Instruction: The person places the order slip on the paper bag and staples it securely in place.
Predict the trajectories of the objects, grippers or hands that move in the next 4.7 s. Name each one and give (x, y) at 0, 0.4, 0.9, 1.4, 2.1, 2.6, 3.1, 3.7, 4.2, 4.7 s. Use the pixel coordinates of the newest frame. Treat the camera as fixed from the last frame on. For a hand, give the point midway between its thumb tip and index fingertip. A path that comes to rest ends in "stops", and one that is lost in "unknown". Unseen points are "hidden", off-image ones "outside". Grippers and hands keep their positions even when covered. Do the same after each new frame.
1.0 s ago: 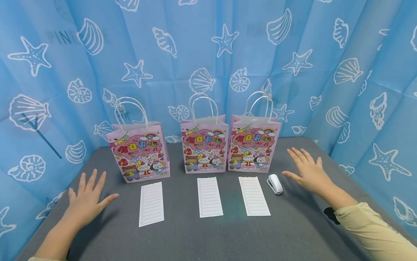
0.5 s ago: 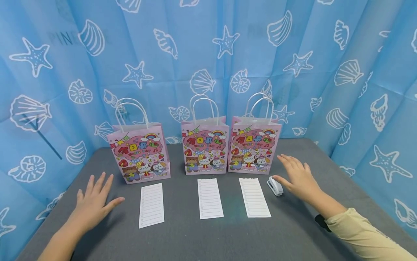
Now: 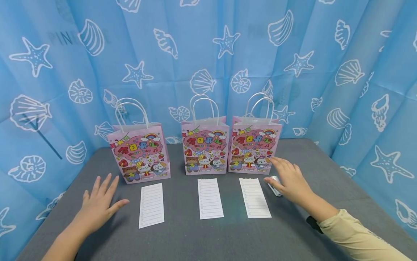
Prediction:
left hand: (128, 188) (130, 189) (132, 189) (137, 192) (142, 197) unknown
right hand: (271, 169) (262, 167) (251, 170) (238, 175) (216, 182) (200, 187) (187, 190) (176, 191) (171, 190) (164, 193)

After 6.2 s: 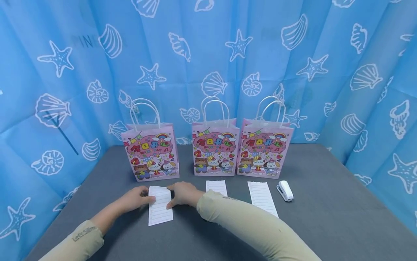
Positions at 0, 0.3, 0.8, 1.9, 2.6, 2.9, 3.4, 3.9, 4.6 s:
white lined order slip: (160, 205) (162, 205) (161, 195) (160, 180) (155, 173) (154, 166) (154, 158) (153, 152) (152, 149)
left hand: (157, 197) (158, 197) (155, 190) (154, 176) (143, 156) (137, 140) (138, 129) (145, 131) (145, 134)
right hand: (171, 198) (171, 195) (173, 184) (172, 169) (168, 162) (166, 156) (165, 149) (163, 143) (163, 128)

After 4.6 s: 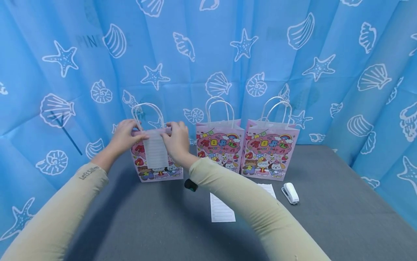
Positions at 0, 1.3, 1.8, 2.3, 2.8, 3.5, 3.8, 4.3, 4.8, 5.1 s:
right hand: (166, 129) (167, 129) (171, 121) (186, 118) (210, 117) (240, 118) (250, 119) (266, 120) (280, 126) (286, 131)

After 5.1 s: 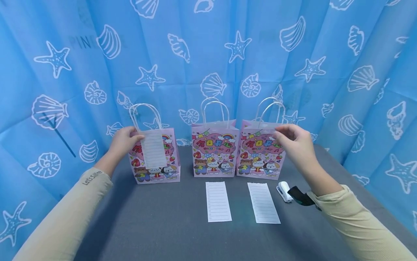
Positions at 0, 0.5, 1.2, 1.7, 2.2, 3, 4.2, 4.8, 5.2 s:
small white stapler: (285, 191) (285, 191) (285, 191) (285, 191) (285, 191) (284, 191) (281, 186) (274, 177) (268, 170)
right hand: (279, 131) (288, 141) (288, 158) (291, 167) (290, 175) (290, 185) (283, 185) (274, 176) (268, 168)

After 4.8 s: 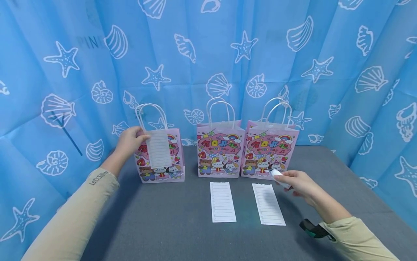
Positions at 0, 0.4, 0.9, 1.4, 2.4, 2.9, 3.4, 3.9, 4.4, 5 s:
small white stapler: (281, 178) (274, 171) (269, 167) (259, 163) (245, 157) (235, 153) (227, 148) (219, 145) (209, 136) (187, 130)
right hand: (279, 177) (274, 169) (269, 165) (261, 161) (249, 147) (238, 151) (231, 146) (223, 142) (210, 134) (188, 131)

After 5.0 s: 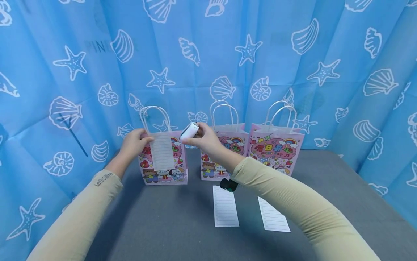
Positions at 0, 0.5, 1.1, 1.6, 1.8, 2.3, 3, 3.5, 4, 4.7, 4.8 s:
small white stapler: (190, 132) (177, 130) (166, 132) (162, 131) (161, 131) (158, 130) (157, 133) (157, 133) (156, 130) (177, 120) (183, 120)
right hand: (191, 133) (178, 131) (167, 133) (163, 133) (162, 133) (158, 130) (158, 137) (157, 136) (158, 129) (176, 121) (182, 121)

